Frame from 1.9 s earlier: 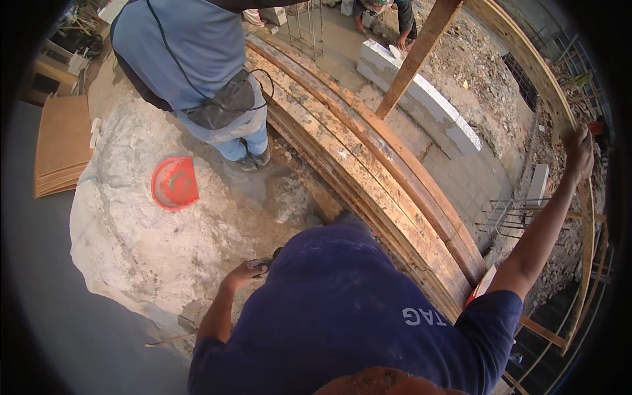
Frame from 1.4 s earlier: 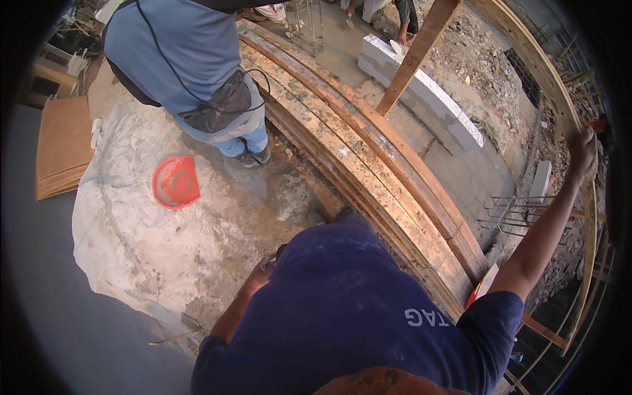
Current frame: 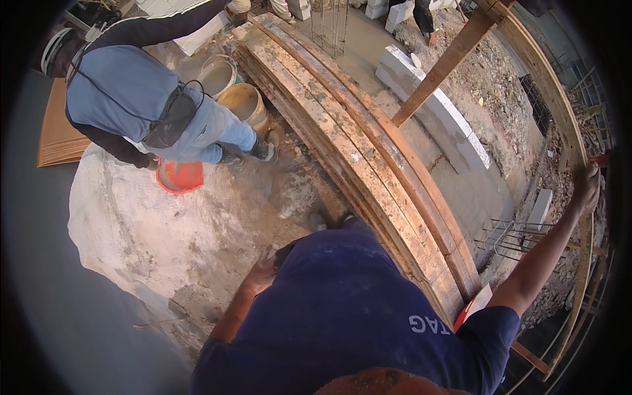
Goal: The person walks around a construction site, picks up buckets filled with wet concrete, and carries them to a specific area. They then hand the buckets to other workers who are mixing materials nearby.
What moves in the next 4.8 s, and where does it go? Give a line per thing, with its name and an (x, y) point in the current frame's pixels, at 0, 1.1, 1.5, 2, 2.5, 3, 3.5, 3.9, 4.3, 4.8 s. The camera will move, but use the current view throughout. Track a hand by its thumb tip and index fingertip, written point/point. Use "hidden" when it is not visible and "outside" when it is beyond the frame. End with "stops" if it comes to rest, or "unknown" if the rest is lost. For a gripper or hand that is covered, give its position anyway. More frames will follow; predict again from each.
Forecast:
left hand: (279, 264)/(272, 248) (265, 236)/(258, 228) (286, 239)/(279, 231) (274, 247)/(267, 240) (282, 249)/(275, 243) (282, 244)/(275, 237) (283, 248)/(276, 243) (275, 239)/(264, 229) (131, 111)/(106, 113) (264, 282)/(260, 282)

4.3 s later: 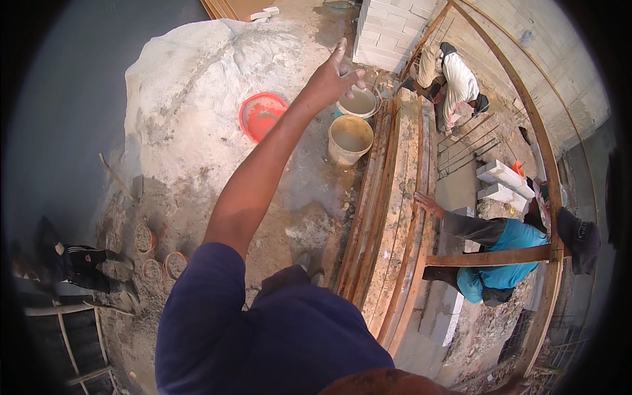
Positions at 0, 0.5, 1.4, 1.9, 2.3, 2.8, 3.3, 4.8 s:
orange bucket with wire handle: (177, 265) (177, 265) (177, 265) (177, 265) (177, 265) (175, 266) (193, 224) (253, 186)
cement-coated pale orange bucket: (152, 271) (152, 271) (152, 271) (152, 271) (152, 271) (152, 271) (152, 272) (179, 220)
left hand: (363, 75)/(338, 44) (240, 259)/(235, 255) (192, 262)/(192, 271) (192, 243)/(186, 248) (192, 253)/(189, 259) (189, 253)/(187, 258) (157, 263)/(153, 268) (162, 215)/(166, 221)
right hand: (532, 373)/(534, 380) (488, 305)/(494, 305) (224, 161)/(226, 160) (161, 230)/(162, 229) (168, 262)/(166, 260) (174, 268)/(177, 267) (184, 228)/(188, 226) (247, 178)/(253, 183)

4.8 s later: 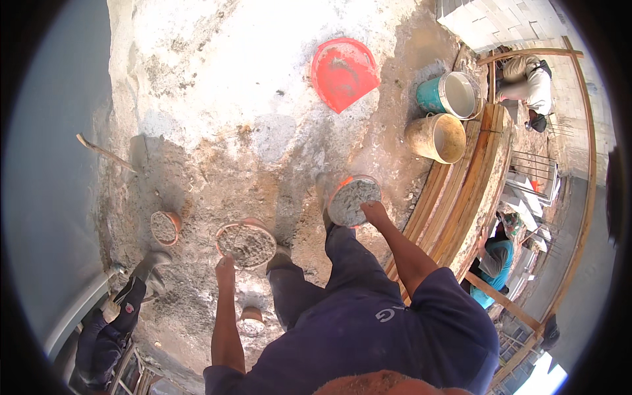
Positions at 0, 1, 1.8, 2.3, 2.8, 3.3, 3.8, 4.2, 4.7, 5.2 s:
orange bucket with wire handle: (354, 200) (439, 187) (477, 104) (477, 57) (461, 43) (466, 48) (471, 38) (468, 38) (467, 30) hidden
cement-coated pale orange bucket: (246, 244) (318, 125) outside outside hidden hidden hidden hidden outside outside
left hand: (228, 254)/(236, 260) (293, 104)/(302, 119) outside outside unknown
right hand: (361, 204)/(365, 209) (467, 195)/(460, 194) (503, 115)/(493, 114) (504, 69)/(493, 67) (481, 51)/(475, 51) (484, 56)/(478, 55) (488, 47)/(482, 43) (486, 46)/(480, 43) (487, 33)/(480, 37) outside

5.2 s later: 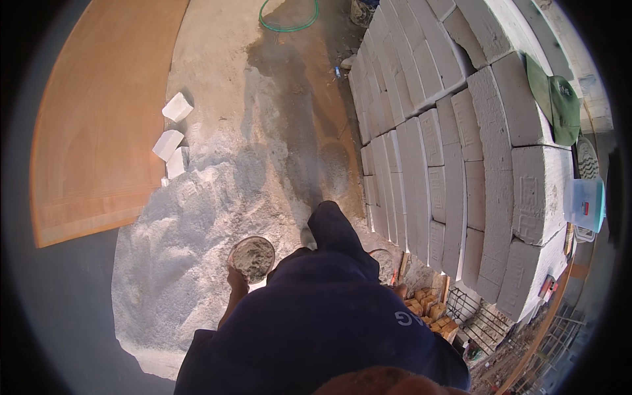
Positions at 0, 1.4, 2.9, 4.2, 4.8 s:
cement-coated pale orange bucket: (252, 259) (233, 24) outside outside outside
left hand: (226, 263)/(239, 268) (209, 19)/(215, 24) outside outside outside
right hand: (404, 283)/(396, 281) (360, 56)/(351, 58) outside (486, 33)/(484, 40) outside

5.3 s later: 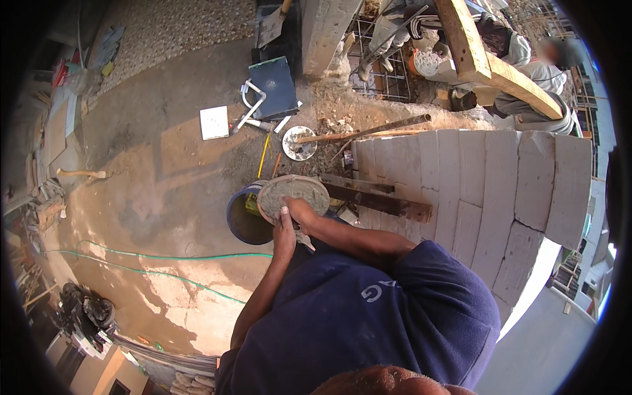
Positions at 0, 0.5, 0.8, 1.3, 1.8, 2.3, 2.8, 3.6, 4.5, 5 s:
cement-coated pale orange bucket: (293, 201) (294, 180) (304, 174) (312, 176) (308, 177) (315, 173) (314, 176) (318, 169) (328, 137) (338, 130)
left hand: (284, 208)/(287, 210) (288, 210)/(292, 207) (251, 260)/(252, 259) (258, 284)/(258, 283) (250, 267)/(251, 265) (256, 282)/(256, 280) (254, 267)/(256, 266) stops
right hand: (284, 197)/(280, 209) (290, 179)/(289, 188) (292, 170)/(297, 177) (305, 168)/(309, 177) (306, 170)/(310, 178) (308, 167)/(315, 171) (309, 165)/(316, 172) (314, 158)/(319, 169) (333, 119)/(332, 127) (351, 101)/(345, 108)

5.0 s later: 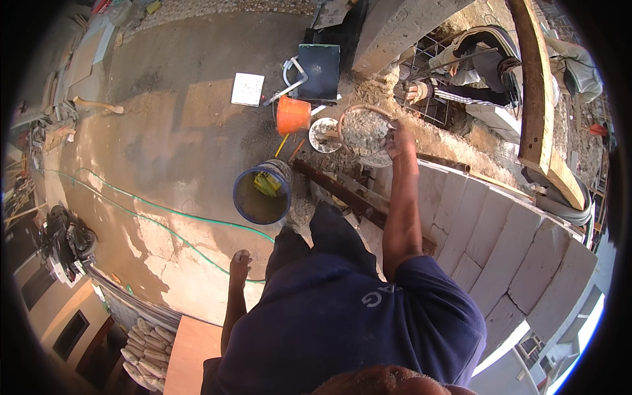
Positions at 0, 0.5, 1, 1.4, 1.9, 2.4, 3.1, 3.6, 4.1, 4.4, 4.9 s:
orange bucket with wire handle: (292, 115) (292, 115) (292, 115) (292, 115) (292, 115) (196, 235) (190, 212) (216, 248) (353, 330) (382, 349) (393, 354)
cement-coated pale orange bucket: (368, 135) (387, 125) (411, 121) (445, 80) stops
left hand: (247, 254)/(248, 252) (239, 269)/(240, 269) (240, 261)/(240, 261) (241, 248)/(241, 247) (201, 255)/(200, 257) (184, 236)/(181, 241) (193, 222)/(194, 225) (209, 263)/(208, 259) (346, 335)/(347, 329) (384, 352)/(386, 350) (386, 352)/(390, 350)
right hand: (396, 120)/(388, 124) (413, 111)/(406, 110) (435, 105)/(441, 105) (383, 109)/(381, 109) (301, 230)/(304, 229) (271, 244)/(277, 246) (256, 250)/(260, 251) (301, 274)/(301, 272) (414, 354)/(425, 350) (407, 374)/(416, 369) (391, 357)/(389, 356)

